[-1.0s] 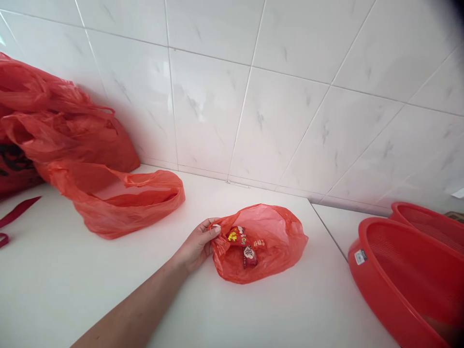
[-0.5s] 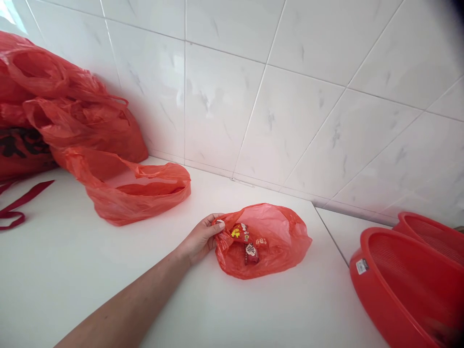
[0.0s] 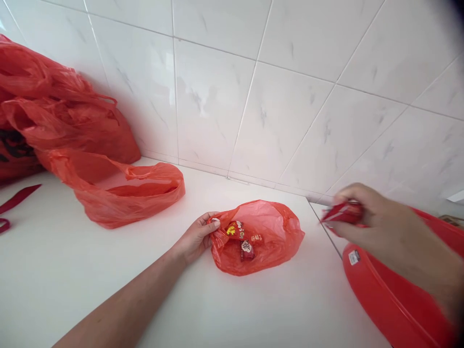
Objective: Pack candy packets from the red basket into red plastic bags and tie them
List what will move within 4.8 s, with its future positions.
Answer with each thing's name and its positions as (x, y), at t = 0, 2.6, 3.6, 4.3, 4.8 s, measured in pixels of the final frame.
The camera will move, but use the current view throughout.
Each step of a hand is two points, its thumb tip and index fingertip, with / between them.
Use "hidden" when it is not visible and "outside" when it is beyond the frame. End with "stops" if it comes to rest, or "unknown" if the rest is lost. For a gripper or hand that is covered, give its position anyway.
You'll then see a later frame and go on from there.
red candy packet: (343, 214) (233, 250) stops
red basket with sticker: (402, 295) (402, 295) hidden outside outside
red basket of candy packets: (444, 230) hidden (391, 228) (403, 245) (455, 306)
left hand: (221, 222)/(224, 217) (226, 221)/(227, 213) (226, 220)/(228, 213) (231, 226)/(229, 212) (233, 225)/(230, 213)

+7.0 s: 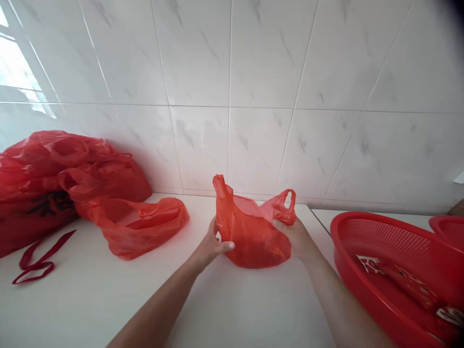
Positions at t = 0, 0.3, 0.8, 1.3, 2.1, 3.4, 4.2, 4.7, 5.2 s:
red plastic bag with candy: (254, 235) (255, 238) (253, 250) (251, 257) (253, 265) (254, 269) (250, 250) (254, 256) (252, 251)
left hand: (233, 242)/(223, 212) (229, 226)/(237, 225) (232, 234)/(240, 227) (236, 236)/(240, 233) (233, 231)/(240, 229) (239, 240)/(243, 235) (223, 233)/(229, 235) unknown
right hand: (273, 220)/(271, 209) (273, 205)/(268, 204) (264, 219)/(255, 217) (241, 246)/(239, 230) (251, 238)/(245, 243) (254, 240)/(250, 243) (276, 224)/(273, 222) (260, 267)/(248, 236) (256, 255)/(249, 236)

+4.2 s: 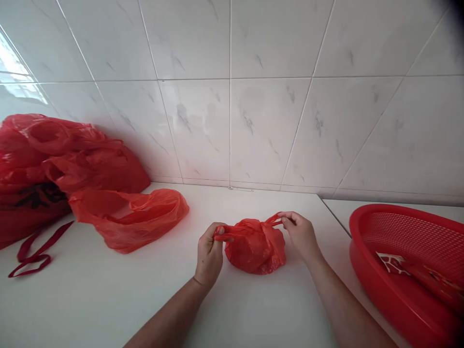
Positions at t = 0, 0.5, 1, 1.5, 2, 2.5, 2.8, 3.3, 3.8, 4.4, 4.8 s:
red plastic bag with candy: (255, 247) (259, 255) (258, 250) (258, 250) (259, 253) (248, 259) (256, 268) (257, 266) (255, 268) (255, 274) (253, 273)
right hand: (285, 217)/(281, 215) (266, 269)/(253, 231) (263, 254)/(253, 231) (283, 215)/(283, 225) (283, 215)/(274, 228) (252, 239)/(240, 233) (248, 243)/(246, 254) (254, 238)/(260, 246) (256, 235)/(260, 241) (254, 253)/(257, 248) (258, 246)/(253, 245)

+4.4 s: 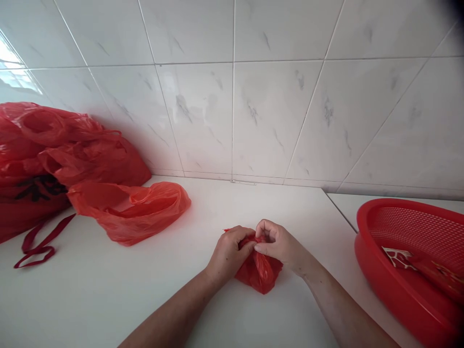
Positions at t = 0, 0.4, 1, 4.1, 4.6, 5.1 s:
red plastic bag with candy: (259, 268) (257, 266) (262, 256) hidden hidden hidden
spare red plastic bags: (133, 212) (133, 212) (133, 212) (144, 212) (130, 217) (133, 211)
left hand: (250, 243)/(258, 242) (250, 243)/(251, 248) (257, 259)/(265, 269) (150, 200)/(144, 206) (130, 185)/(127, 181) unknown
right hand: (258, 246)/(261, 242) (262, 240)/(256, 239) (264, 233)/(267, 229) (270, 225)/(268, 225) stops

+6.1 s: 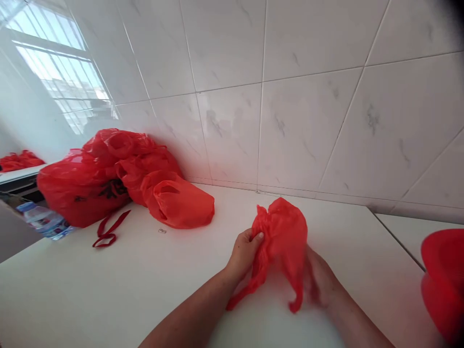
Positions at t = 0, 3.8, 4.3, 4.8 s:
empty red plastic bag: (279, 242) (269, 293) (284, 269) (275, 295)
left hand: (265, 233)/(266, 240) (265, 264)/(278, 257) (250, 252)/(255, 240) (250, 243)/(253, 234)

